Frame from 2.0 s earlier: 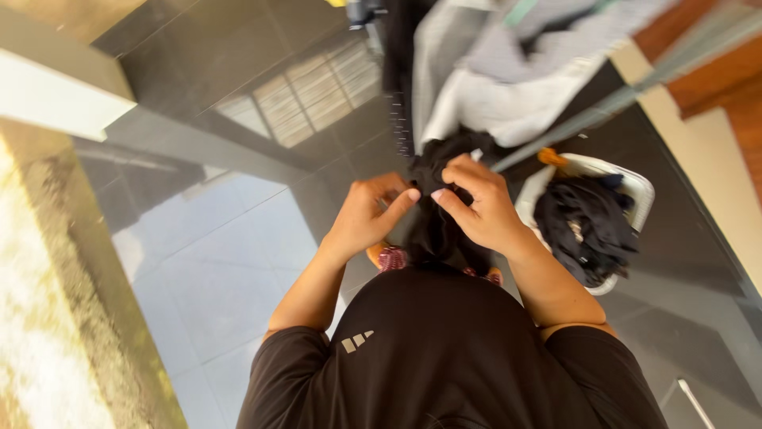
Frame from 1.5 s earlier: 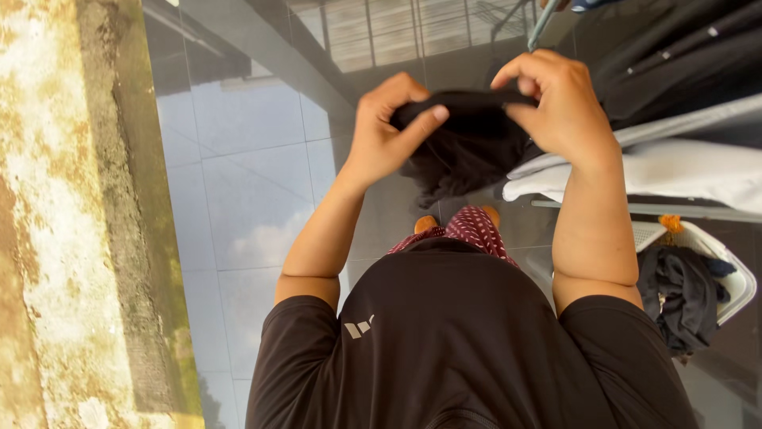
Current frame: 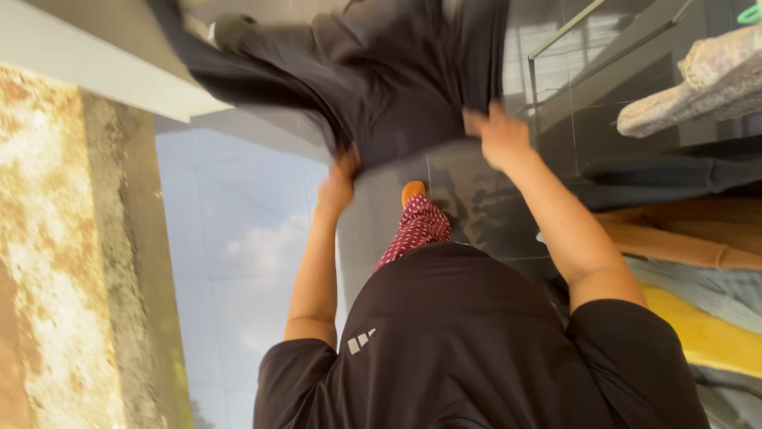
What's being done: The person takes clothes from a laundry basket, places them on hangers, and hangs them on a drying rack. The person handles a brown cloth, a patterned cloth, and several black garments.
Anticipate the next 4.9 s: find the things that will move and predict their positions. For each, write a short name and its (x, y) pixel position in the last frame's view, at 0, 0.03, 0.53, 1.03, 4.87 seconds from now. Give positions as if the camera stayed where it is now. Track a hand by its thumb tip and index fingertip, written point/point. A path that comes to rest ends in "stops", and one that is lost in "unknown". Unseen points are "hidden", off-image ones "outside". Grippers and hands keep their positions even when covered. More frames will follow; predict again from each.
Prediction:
black long-sleeved top: (387, 83) (386, 93) (432, 98) (460, 4) outside
left hand: (344, 181)/(343, 167) (344, 187)/(347, 174) (358, 73)/(369, 65) outside outside
right hand: (488, 129)/(469, 111) (486, 142)/(466, 130) (510, 67)/(501, 56) outside outside

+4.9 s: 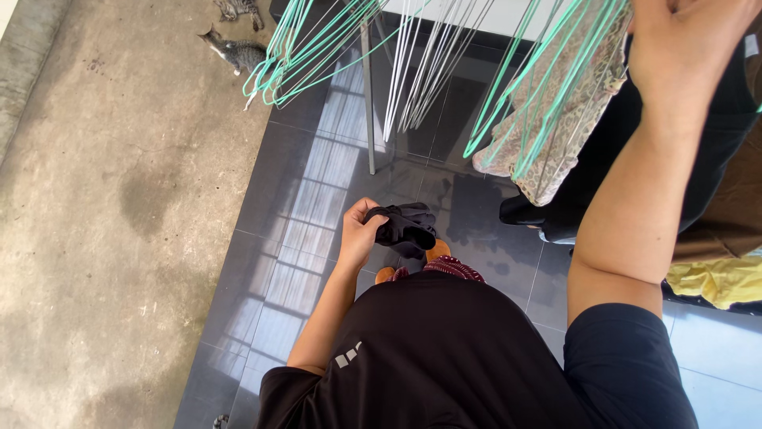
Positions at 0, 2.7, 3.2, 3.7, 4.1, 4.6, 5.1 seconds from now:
black long-sleeved top: (405, 226) (375, 242) (364, 255) (348, 259) (321, 252) (303, 235) (279, 266)
mint green wire hanger: hidden hidden hidden (500, 144) (527, 220) (363, 269) (354, 252)
left hand: (385, 217)/(380, 216) (360, 230)/(355, 230) (352, 239)/(348, 239) (338, 250)/(333, 248) (301, 219)/(299, 218) (300, 223)/(298, 225) (310, 294)/(297, 273)

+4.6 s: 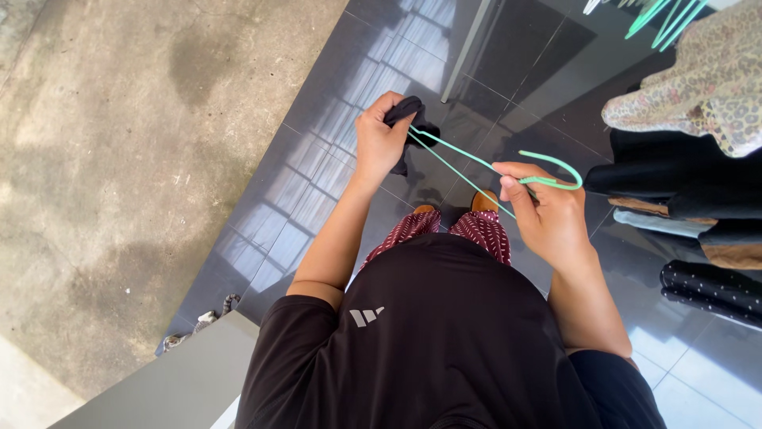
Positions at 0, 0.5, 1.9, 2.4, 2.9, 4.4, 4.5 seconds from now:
black long-sleeved top: (408, 125) (418, 135) (381, 169) (449, 160) (431, 129) (602, 243) (636, 255)
mint green wire hanger: (494, 173) (483, 154) (393, 137) (455, 92) (383, 66) (688, 250) (734, 252)
left hand: (410, 110)/(407, 111) (439, 179)/(437, 148) (369, 146)/(337, 138) (344, 140)/(314, 134) (262, 135)/(261, 136) (559, 131)/(550, 111) (590, 128)/(589, 107)
right hand: (510, 174)/(504, 164) (463, 154)/(457, 137) (455, 178)/(451, 161) (552, 129)/(571, 112) (572, 98)/(657, 26) outside outside

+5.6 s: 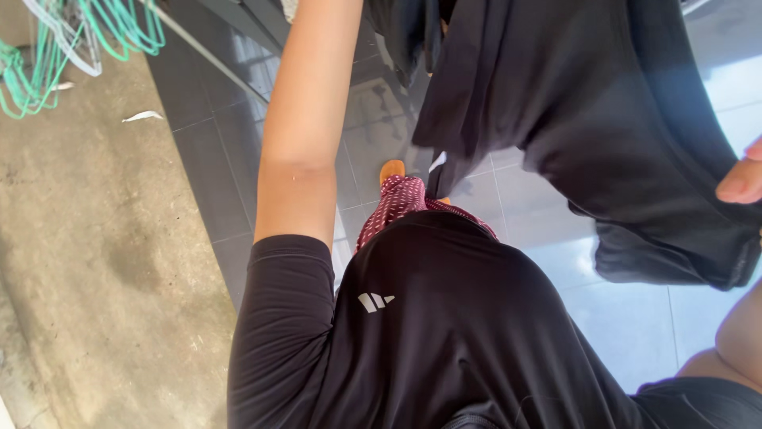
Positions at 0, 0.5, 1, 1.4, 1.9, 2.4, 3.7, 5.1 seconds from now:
black long-sleeved top: (583, 119) (518, 76) outside (382, 25) stops
mint green wire hanger: hidden (671, 12) outside outside outside hidden hidden hidden
right hand: (721, 176)/(702, 167) (639, 16)/outside outside outside (721, 136)/(722, 116) outside outside outside

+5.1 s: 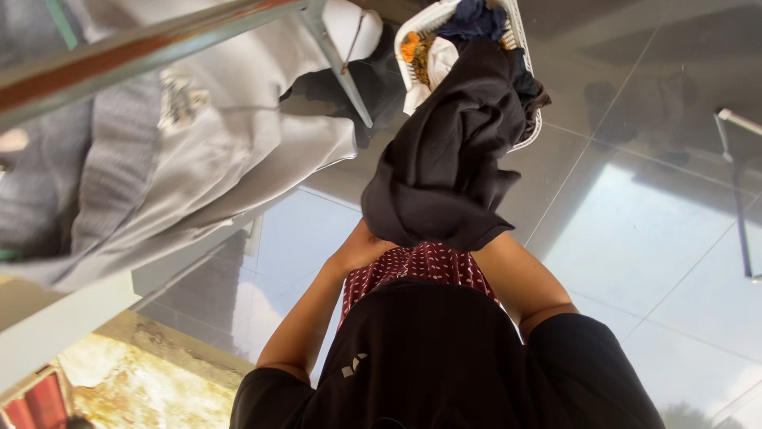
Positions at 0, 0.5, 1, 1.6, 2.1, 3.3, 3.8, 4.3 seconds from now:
black garment with white tag: (446, 155) (335, 216) (247, 333) (208, 326) (158, 311) (23, 229) outside outside
left hand: (399, 242)/(396, 217) (274, 301)/(282, 264) (217, 386)/(215, 350) (165, 400)/(169, 378) (130, 340)/(105, 338) outside outside outside
right hand: (439, 170)/(407, 172) (316, 221)/(311, 203) (257, 361)/(259, 348) (160, 382)/(131, 361) (82, 333)/(94, 332) outside unknown

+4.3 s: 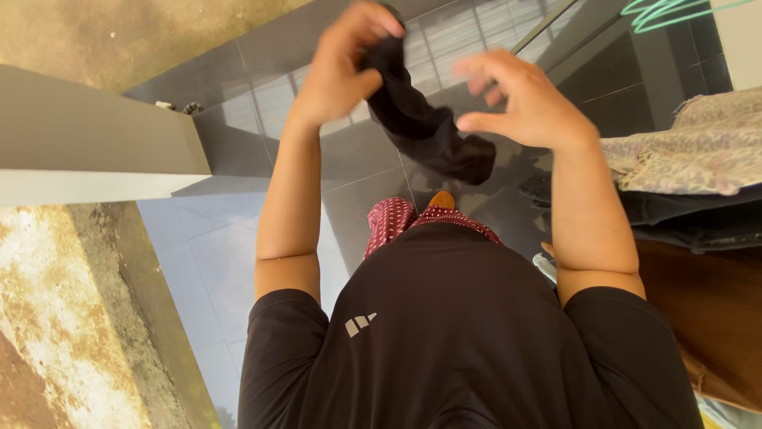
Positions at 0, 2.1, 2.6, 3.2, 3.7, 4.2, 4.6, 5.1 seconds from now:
black garment with white tag: (419, 119) (425, 26) (427, 27) (422, 23) outside (469, 19) (448, 59) (421, 120)
mint green wire hanger: hidden hidden hidden (674, 97) (620, 202) (500, 131) (485, 176) (442, 230)
left hand: (368, 71)/(381, 27) (416, 12)/(414, 14) (421, 11)/(421, 12) outside/(430, 3) outside (480, 15)/(495, 3) (447, 149)/(473, 120) (419, 178)/(420, 117)

